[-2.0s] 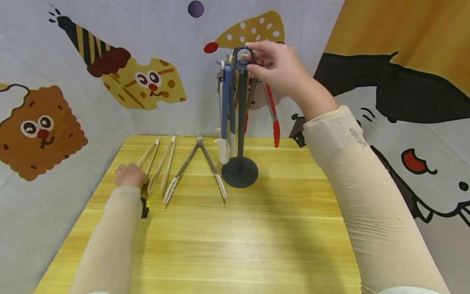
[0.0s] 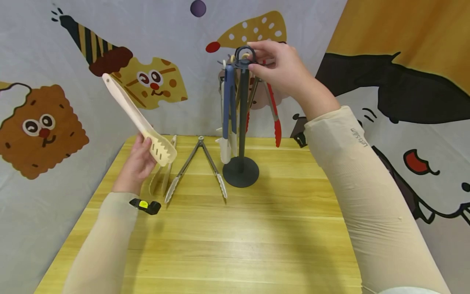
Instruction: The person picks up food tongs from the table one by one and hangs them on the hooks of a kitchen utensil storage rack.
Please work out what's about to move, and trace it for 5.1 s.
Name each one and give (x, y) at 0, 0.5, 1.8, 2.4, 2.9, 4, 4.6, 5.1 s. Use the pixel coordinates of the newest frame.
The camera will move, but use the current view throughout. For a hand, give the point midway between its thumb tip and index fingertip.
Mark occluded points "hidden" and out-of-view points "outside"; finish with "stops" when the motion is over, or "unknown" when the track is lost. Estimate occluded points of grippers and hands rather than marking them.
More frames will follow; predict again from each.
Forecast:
cream plastic tongs with slotted tips: (138, 119) (152, 112) (197, 110) (207, 111) (211, 111) (211, 112) (216, 112) (216, 115)
left hand: (150, 132) (168, 136) (202, 140) (209, 142) (212, 143) (213, 146) (217, 146) (218, 147)

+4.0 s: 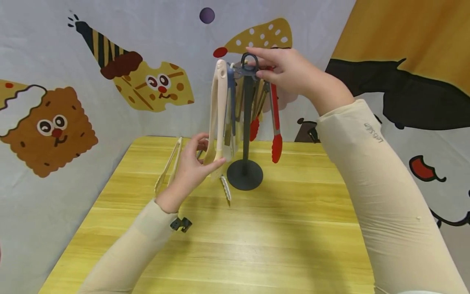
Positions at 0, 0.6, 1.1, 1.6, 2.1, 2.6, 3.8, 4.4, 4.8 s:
cream plastic tongs with slotted tips: (218, 114) (222, 115) (222, 118) (227, 120) (223, 117) (224, 117) (219, 112) (220, 112) (223, 111)
left hand: (220, 147) (223, 148) (224, 149) (226, 148) (225, 146) (224, 145) (219, 137) stops

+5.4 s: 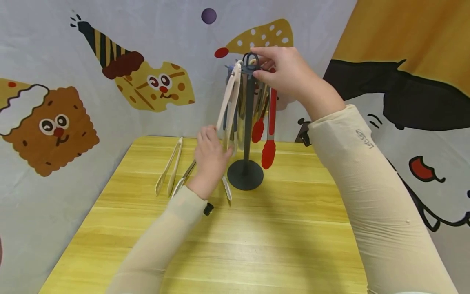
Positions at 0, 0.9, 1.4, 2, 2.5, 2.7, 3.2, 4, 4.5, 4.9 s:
left hand: (225, 138) (229, 142) (213, 139) (189, 146) (170, 155) (169, 161) (170, 171) (171, 177) stops

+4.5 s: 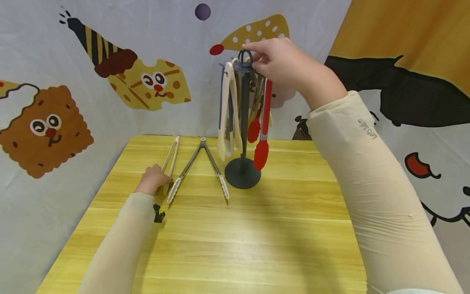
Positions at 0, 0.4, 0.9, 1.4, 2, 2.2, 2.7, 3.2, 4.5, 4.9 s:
cream plastic tongs: (169, 165) (169, 165) (169, 165) (169, 166) (167, 165) (166, 158) (164, 140) (162, 124) (187, 109) (200, 102)
left hand: (166, 179) (167, 179) (167, 180) (167, 180) (161, 176) (160, 172) (158, 159) (161, 150) (185, 139) (195, 135)

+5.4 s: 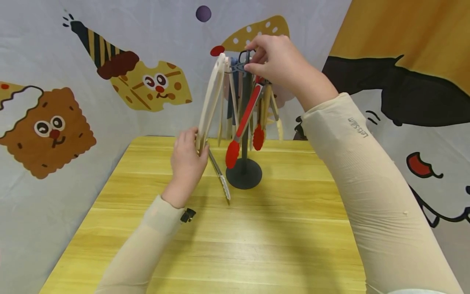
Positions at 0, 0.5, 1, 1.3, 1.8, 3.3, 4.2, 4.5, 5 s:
cream plastic tongs: (210, 105) (212, 108) (215, 108) (219, 106) (221, 106) (227, 110) stops
left hand: (204, 137) (202, 139) (203, 140) (207, 140) (215, 144) (220, 141) (189, 150) (193, 159) (206, 165)

